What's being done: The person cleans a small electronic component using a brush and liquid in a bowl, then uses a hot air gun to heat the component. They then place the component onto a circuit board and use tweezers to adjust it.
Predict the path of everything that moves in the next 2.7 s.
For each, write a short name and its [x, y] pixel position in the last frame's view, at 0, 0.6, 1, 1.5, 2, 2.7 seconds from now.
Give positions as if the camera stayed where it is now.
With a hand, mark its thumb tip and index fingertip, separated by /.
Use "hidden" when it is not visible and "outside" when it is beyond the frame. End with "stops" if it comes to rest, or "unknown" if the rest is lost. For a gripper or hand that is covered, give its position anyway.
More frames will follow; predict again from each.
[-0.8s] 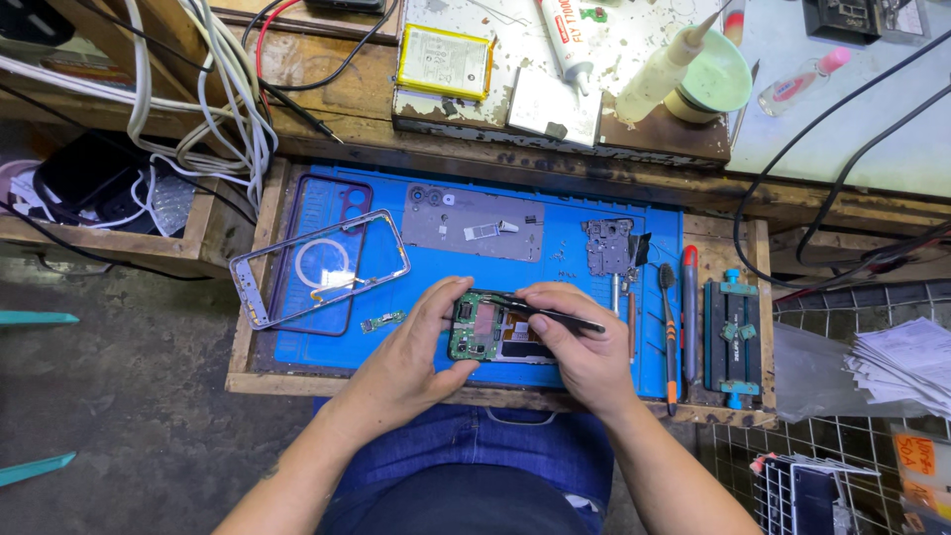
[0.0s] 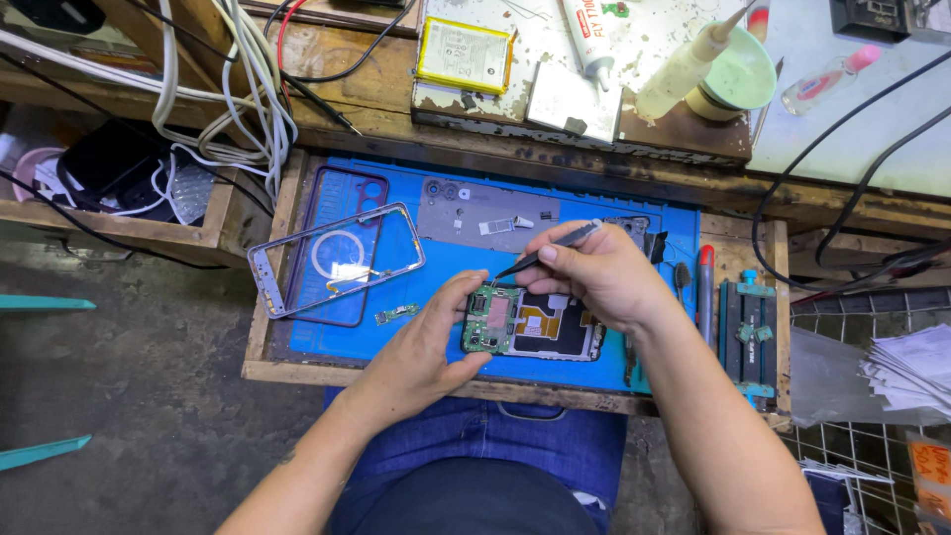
right hand: [545, 250]/[533, 247] [543, 246]/[533, 243] [546, 251]/[536, 246] [547, 252]/[535, 247] [545, 250]/[534, 246] [549, 272]/[536, 261]

